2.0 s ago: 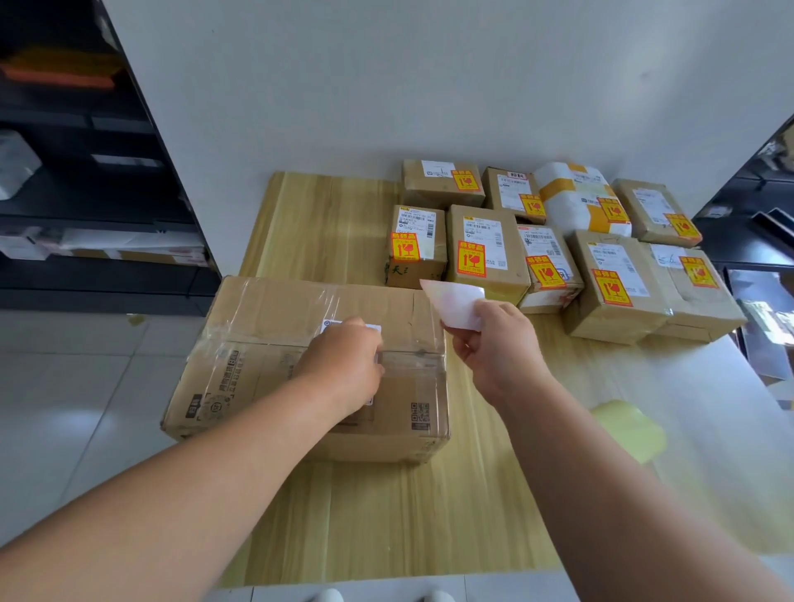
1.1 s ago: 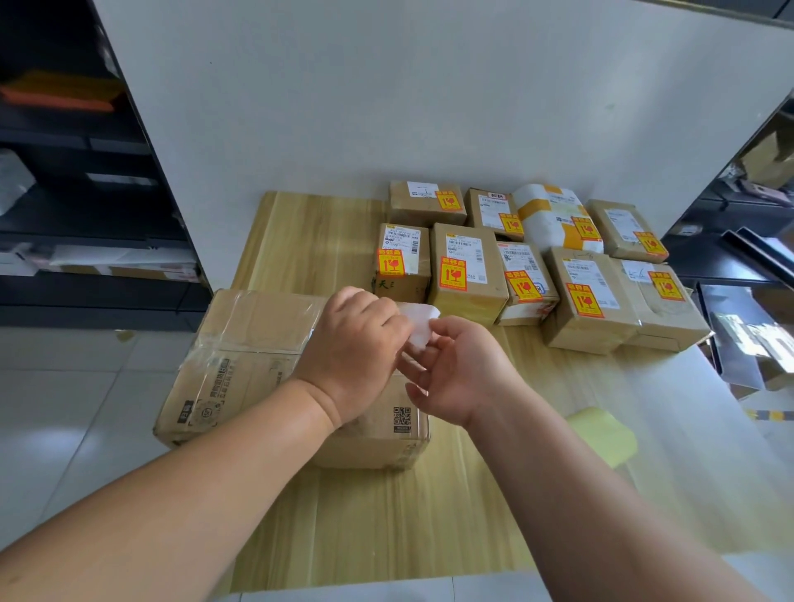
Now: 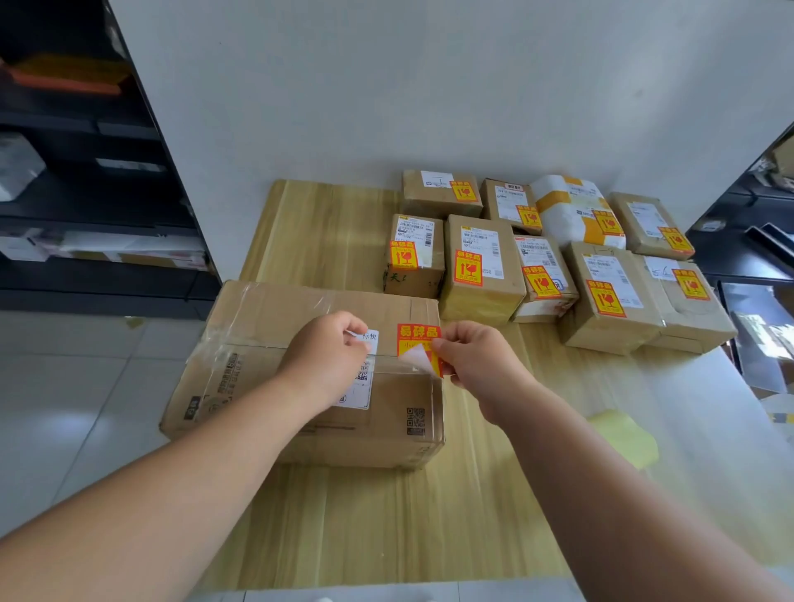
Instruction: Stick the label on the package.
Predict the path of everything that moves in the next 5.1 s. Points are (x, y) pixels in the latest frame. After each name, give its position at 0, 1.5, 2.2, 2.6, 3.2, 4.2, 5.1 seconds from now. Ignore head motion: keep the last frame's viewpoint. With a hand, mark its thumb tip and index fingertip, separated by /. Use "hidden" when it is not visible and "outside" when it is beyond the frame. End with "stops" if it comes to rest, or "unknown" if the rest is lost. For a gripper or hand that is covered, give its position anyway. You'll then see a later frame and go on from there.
large SF cardboard box: (306, 371) (306, 371) (306, 371) (306, 371) (306, 371) (295, 355) (294, 281)
red and yellow fragile sticker: (419, 348) (401, 376) (395, 363) (366, 165) stops
left hand: (361, 338)/(366, 327) (393, 363)/(385, 338) (380, 449)/(371, 418) (376, 461)/(365, 419) (391, 397)/(389, 341) (250, 420)/(203, 313) (239, 301)/(171, 229)
right hand: (436, 340)/(430, 347) (407, 369)/(404, 339) (405, 433)/(404, 392) (411, 448)/(413, 392) (394, 383)/(404, 338) (356, 407)/(384, 318) (330, 305)/(367, 239)

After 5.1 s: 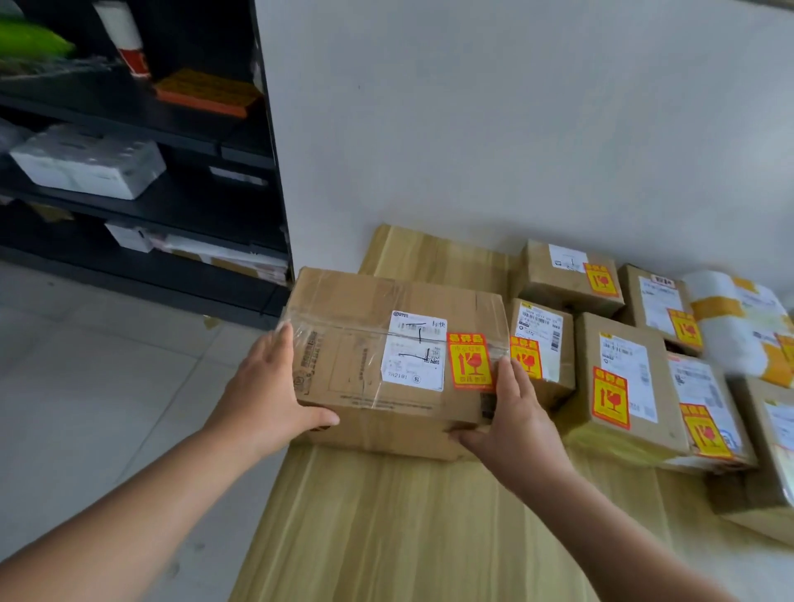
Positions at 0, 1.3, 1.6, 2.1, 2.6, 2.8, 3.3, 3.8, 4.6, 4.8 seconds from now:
large SF cardboard box: (391, 360) (427, 254) (409, 236) stops
left hand: (344, 413)/(285, 312) (397, 261)/(373, 205) (448, 270)/(429, 212) (538, 379)/(518, 329) (590, 419)/(572, 354) (648, 483)/(639, 408) (782, 571)/(764, 488) outside outside outside/(723, 572)
right hand: (445, 433)/(500, 352) (477, 283)/(510, 240) (525, 302)/(561, 263) (603, 414)/(641, 375) (691, 492)/(735, 452) (760, 599)/outside outside outside outside outside

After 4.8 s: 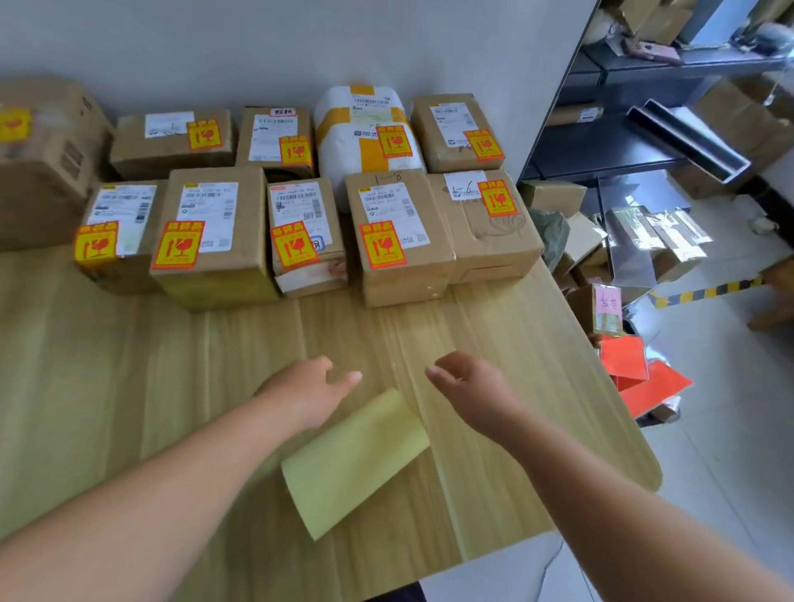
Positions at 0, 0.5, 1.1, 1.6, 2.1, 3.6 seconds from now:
yellow backing paper sheet: (355, 462) (313, 504) (170, 501) (110, 492) (92, 394) (59, 299)
left hand: (358, 369)/(327, 359) (321, 486)/(313, 433) (111, 484)/(115, 490) (41, 438)/(5, 488) outside outside/(1, 287)
right hand: (425, 365)/(434, 362) (352, 425)/(357, 410) (179, 446)/(193, 461) (33, 457)/(56, 431) (105, 325)/(108, 346) (32, 329)/(56, 287)

